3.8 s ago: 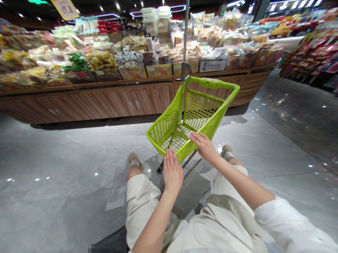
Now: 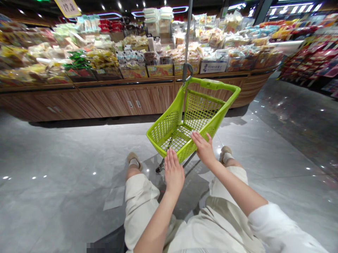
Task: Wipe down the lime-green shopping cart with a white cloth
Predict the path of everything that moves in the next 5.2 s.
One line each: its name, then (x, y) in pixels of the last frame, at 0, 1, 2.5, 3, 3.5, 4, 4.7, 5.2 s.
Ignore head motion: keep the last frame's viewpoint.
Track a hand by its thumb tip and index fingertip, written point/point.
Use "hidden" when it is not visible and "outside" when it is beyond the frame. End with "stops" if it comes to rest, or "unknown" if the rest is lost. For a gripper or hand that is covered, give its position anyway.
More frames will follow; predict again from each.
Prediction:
small white cloth: (192, 134) (188, 138) (195, 131) (197, 129) (183, 143) (176, 149) (176, 149) (189, 136)
right hand: (200, 147)/(190, 135) (199, 146)/(186, 138) (204, 143)/(194, 131) (207, 142)/(195, 130) (196, 154)/(181, 145) (186, 162)/(174, 151) (185, 162)/(173, 152) (198, 150)/(187, 138)

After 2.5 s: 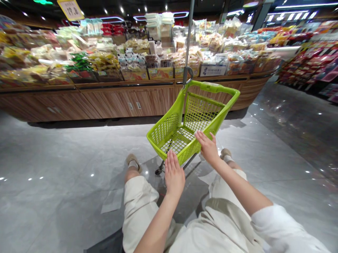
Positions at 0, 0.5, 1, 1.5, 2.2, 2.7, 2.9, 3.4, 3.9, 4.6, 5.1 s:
small white cloth: (196, 134) (198, 131) (183, 145) (177, 151) (177, 151) (190, 138) (177, 151) (185, 142) (200, 130) (198, 133) (194, 136)
right hand: (205, 146)/(194, 133) (207, 144)/(195, 132) (196, 156)/(182, 147) (186, 164)/(174, 153) (186, 164)/(174, 154) (199, 152)/(188, 140) (186, 163)/(174, 154) (193, 155)/(182, 145) (208, 144)/(198, 130) (205, 146)/(195, 132) (204, 147)/(192, 135)

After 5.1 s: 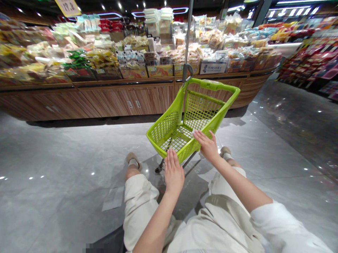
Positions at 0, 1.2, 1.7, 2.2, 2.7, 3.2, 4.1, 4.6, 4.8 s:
small white cloth: (194, 134) (184, 141) (176, 149) (188, 137) (198, 130) (192, 135) (184, 141) (193, 134) (178, 148)
right hand: (204, 144)/(192, 133) (196, 152)/(182, 144) (186, 160)/(174, 152) (197, 152)/(186, 139) (207, 141)/(197, 129) (203, 145)/(190, 135) (194, 154)/(182, 143) (201, 147)/(190, 135) (191, 158)/(176, 151)

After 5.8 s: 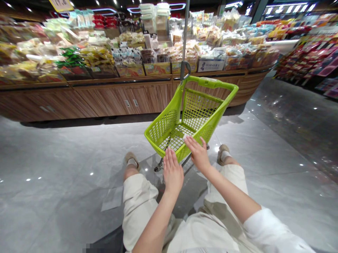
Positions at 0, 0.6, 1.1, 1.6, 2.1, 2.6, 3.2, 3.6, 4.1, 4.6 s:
small white cloth: (185, 137) (184, 137) (198, 127) (197, 128) (181, 142) (175, 148) (175, 149) (199, 128) (201, 126) (189, 136)
right hand: (194, 152)/(183, 139) (194, 151)/(182, 140) (205, 140)/(195, 127) (205, 139)/(194, 128) (192, 152)/(179, 145) (185, 160)/(173, 152) (186, 160)/(174, 152) (206, 138)/(196, 128) (209, 135)/(197, 126) (201, 145)/(188, 137)

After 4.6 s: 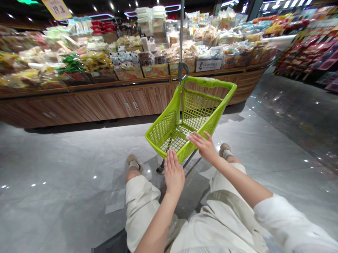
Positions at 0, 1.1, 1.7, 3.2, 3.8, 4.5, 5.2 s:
small white cloth: (189, 136) (180, 145) (183, 140) (191, 134) (188, 136) (176, 149) (185, 138)
right hand: (201, 144)/(188, 137) (194, 154)/(180, 147) (196, 149)/(183, 143) (201, 147)/(190, 135) (197, 151)/(186, 138) (187, 159)/(174, 152) (197, 146)/(184, 140)

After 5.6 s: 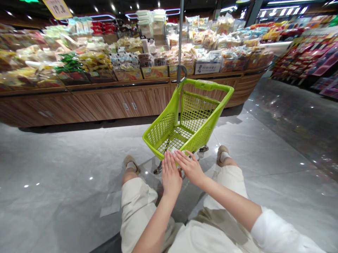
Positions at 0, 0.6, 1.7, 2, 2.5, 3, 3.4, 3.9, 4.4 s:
small white cloth: (174, 151) (175, 149) (173, 150) (197, 127) (195, 130) (184, 139) (173, 151) (174, 150) (177, 148)
right hand: (183, 162)/(172, 155) (184, 159)/(173, 153) (183, 162)/(171, 154) (205, 139)/(195, 127) (204, 140)/(192, 130) (196, 147)/(183, 140) (182, 162)/(171, 154) (184, 160)/(173, 151) (185, 156)/(176, 148)

